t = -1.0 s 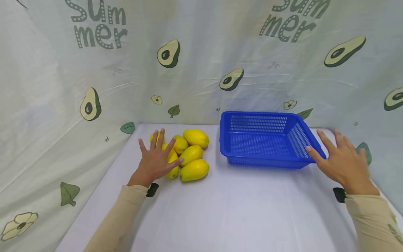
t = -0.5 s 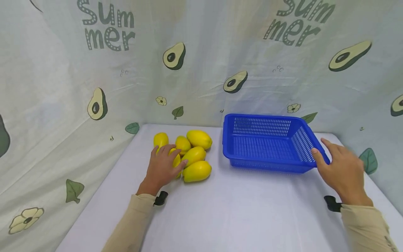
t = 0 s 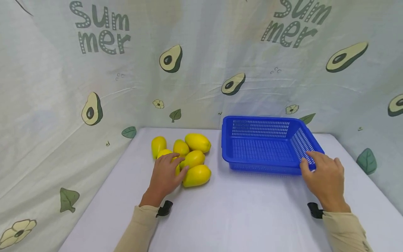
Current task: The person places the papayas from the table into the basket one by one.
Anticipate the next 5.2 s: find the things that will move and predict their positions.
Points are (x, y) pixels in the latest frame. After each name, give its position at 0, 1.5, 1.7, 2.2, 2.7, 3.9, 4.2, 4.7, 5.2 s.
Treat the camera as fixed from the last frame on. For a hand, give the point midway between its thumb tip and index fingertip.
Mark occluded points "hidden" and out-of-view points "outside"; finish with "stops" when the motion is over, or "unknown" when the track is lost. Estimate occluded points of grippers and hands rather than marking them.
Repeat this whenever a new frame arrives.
yellow papaya: (197, 176) (197, 176) (197, 176) (200, 174) (204, 174) (214, 173) stops
left hand: (186, 165) (188, 175) (191, 177) (196, 180) (201, 180) (209, 177) (210, 177) (213, 176) (214, 176)
right hand: (312, 158) (284, 165) stops

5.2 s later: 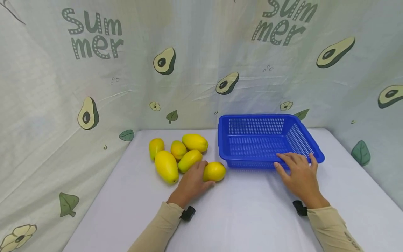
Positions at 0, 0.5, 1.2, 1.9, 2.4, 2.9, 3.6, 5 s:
yellow papaya: (213, 172) (212, 172) (210, 166) (201, 152) (200, 144) (206, 139) (213, 134) (233, 120)
left hand: (212, 175) (212, 174) (210, 168) (201, 153) (199, 143) (207, 137) (214, 132) (236, 117)

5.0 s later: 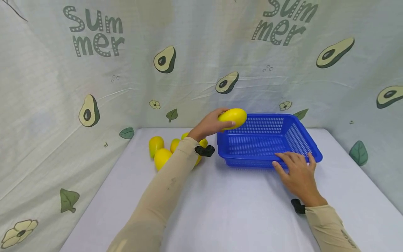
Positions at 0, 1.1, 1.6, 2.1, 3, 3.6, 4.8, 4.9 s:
yellow papaya: (232, 119) (252, 113) (256, 115) (259, 115) (270, 114) (275, 120) (245, 143) (245, 143)
left hand: (235, 116) (257, 112) (260, 112) (262, 113) (272, 114) (277, 119) (258, 122) (257, 123)

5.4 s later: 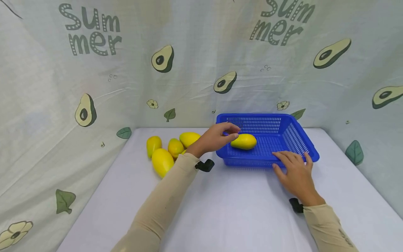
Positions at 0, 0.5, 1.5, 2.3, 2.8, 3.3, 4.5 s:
left hand: (242, 134) (230, 147) (202, 153) (170, 152) (162, 158) (161, 160) (158, 163)

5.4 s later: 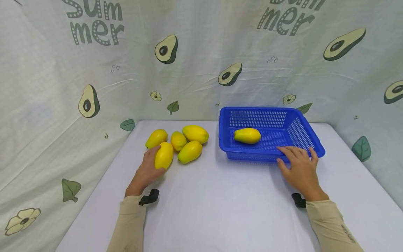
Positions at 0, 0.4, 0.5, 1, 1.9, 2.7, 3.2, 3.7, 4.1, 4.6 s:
large yellow papaya: (163, 157) (163, 157) (163, 158) (162, 157) (161, 156) (160, 152) (163, 150) (167, 146) (174, 138) (193, 131)
left hand: (160, 159) (160, 160) (160, 160) (161, 159) (158, 157) (158, 149) (162, 148) (164, 142) (173, 134) (192, 128)

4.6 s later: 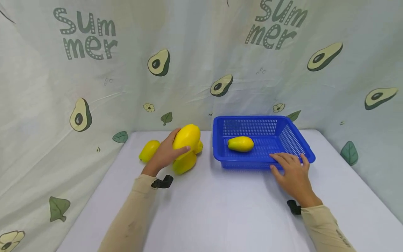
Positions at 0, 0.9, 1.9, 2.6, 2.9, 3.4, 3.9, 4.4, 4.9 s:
large yellow papaya: (186, 140) (205, 130) (226, 119) (235, 120) (240, 122) (260, 127) (267, 130) (275, 130) (280, 126)
left hand: (185, 137) (206, 126) (229, 114) (242, 116) (246, 118) (266, 124) (275, 128) (282, 126) (287, 122)

